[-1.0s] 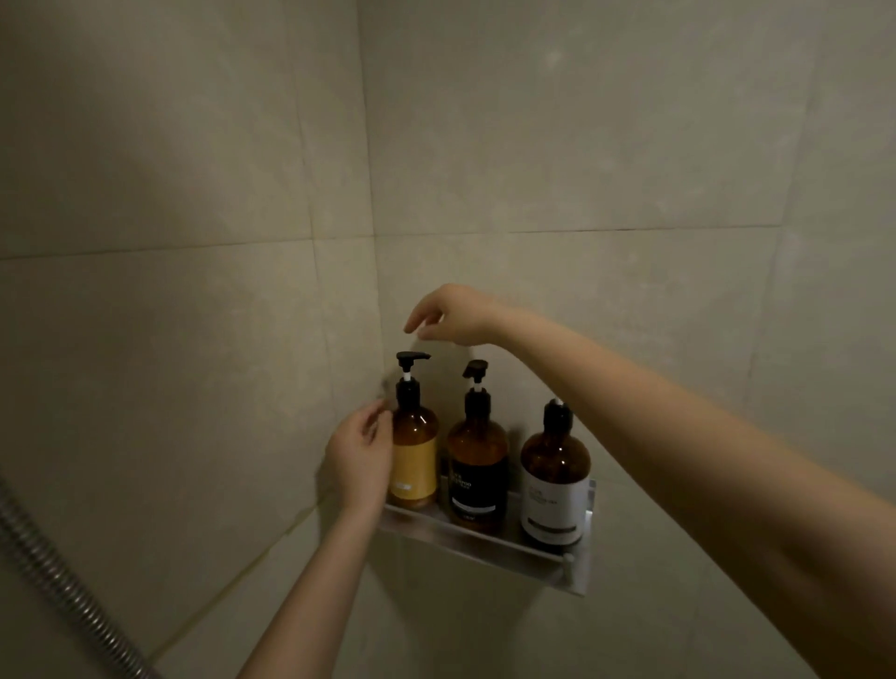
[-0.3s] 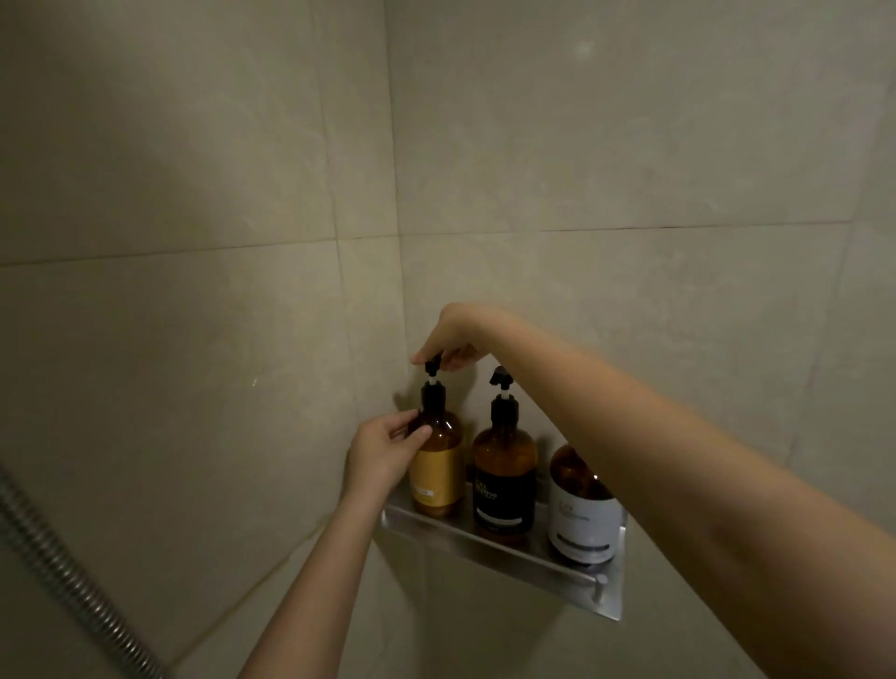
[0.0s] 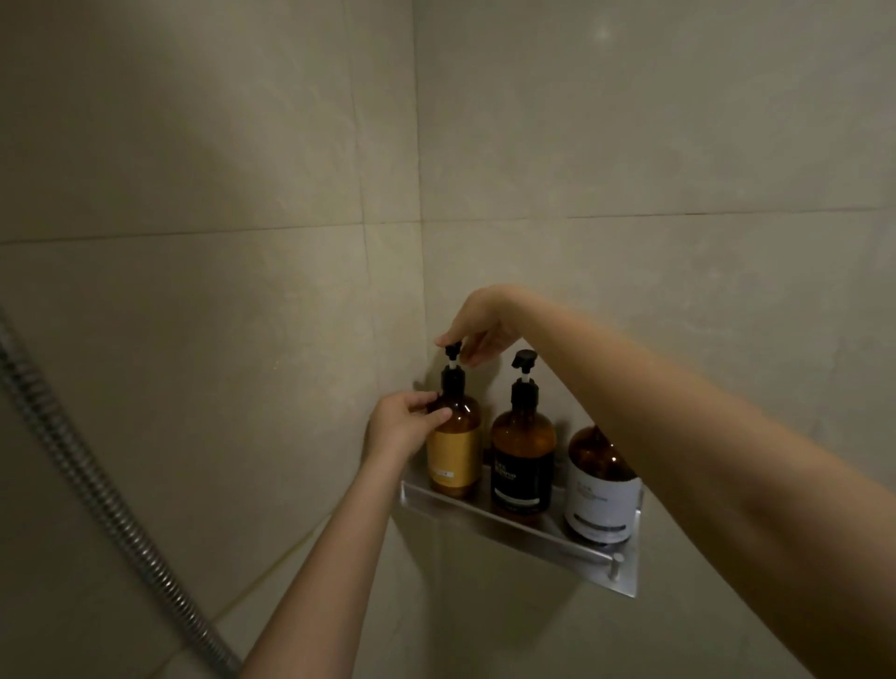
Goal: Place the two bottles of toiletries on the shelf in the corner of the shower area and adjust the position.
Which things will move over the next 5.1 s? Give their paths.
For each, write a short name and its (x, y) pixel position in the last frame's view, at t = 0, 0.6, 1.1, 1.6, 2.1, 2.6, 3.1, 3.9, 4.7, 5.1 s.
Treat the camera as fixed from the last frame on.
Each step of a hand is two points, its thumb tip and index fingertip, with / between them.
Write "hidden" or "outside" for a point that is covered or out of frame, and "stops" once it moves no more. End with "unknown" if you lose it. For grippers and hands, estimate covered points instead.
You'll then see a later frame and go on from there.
amber pump bottle with white label: (603, 476) (603, 476) (603, 476) (587, 468) (590, 469) (591, 470) (591, 471) (590, 476) stops
left hand: (448, 412)/(432, 392) (449, 412)/(435, 392) (469, 414)/(446, 395) (458, 410)/(448, 394) (466, 414)/(447, 392) (470, 412)/(451, 392) (469, 409)/(439, 382) (469, 426)/(448, 392) (472, 432)/(448, 399) (460, 419)/(447, 398)
right hand: (433, 343)/(454, 352) (444, 297)/(477, 306) (630, 495)/(647, 451) (590, 499)/(610, 449) (596, 500)/(613, 446) (595, 504)/(613, 450) (604, 476)/(625, 417) (593, 494)/(607, 424) (595, 495)/(609, 426) (603, 496)/(610, 424)

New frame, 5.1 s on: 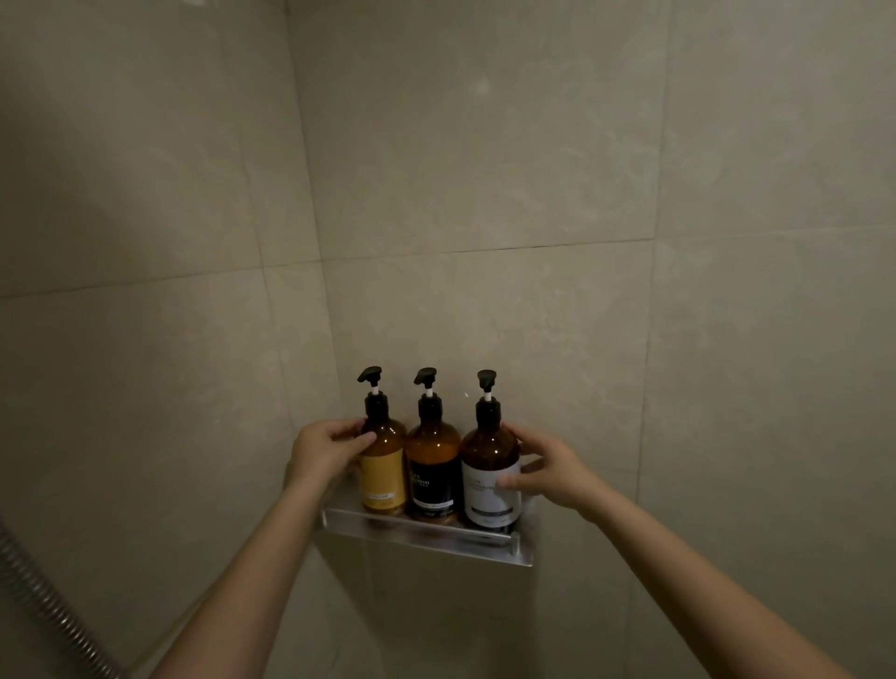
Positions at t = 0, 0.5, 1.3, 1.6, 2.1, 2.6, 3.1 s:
left hand: (373, 437)/(361, 420) (372, 439)/(360, 421) (371, 430)/(365, 418) (508, 448)/(490, 423) (499, 453)/(489, 429) (441, 449)/(427, 428) (438, 445)/(421, 423)
right hand: (498, 483)/(501, 422) (500, 480)/(501, 420) (513, 396)/(514, 366) (477, 366)/(475, 361) (473, 367)/(477, 370) (405, 371)/(413, 368) (405, 362)/(419, 364)

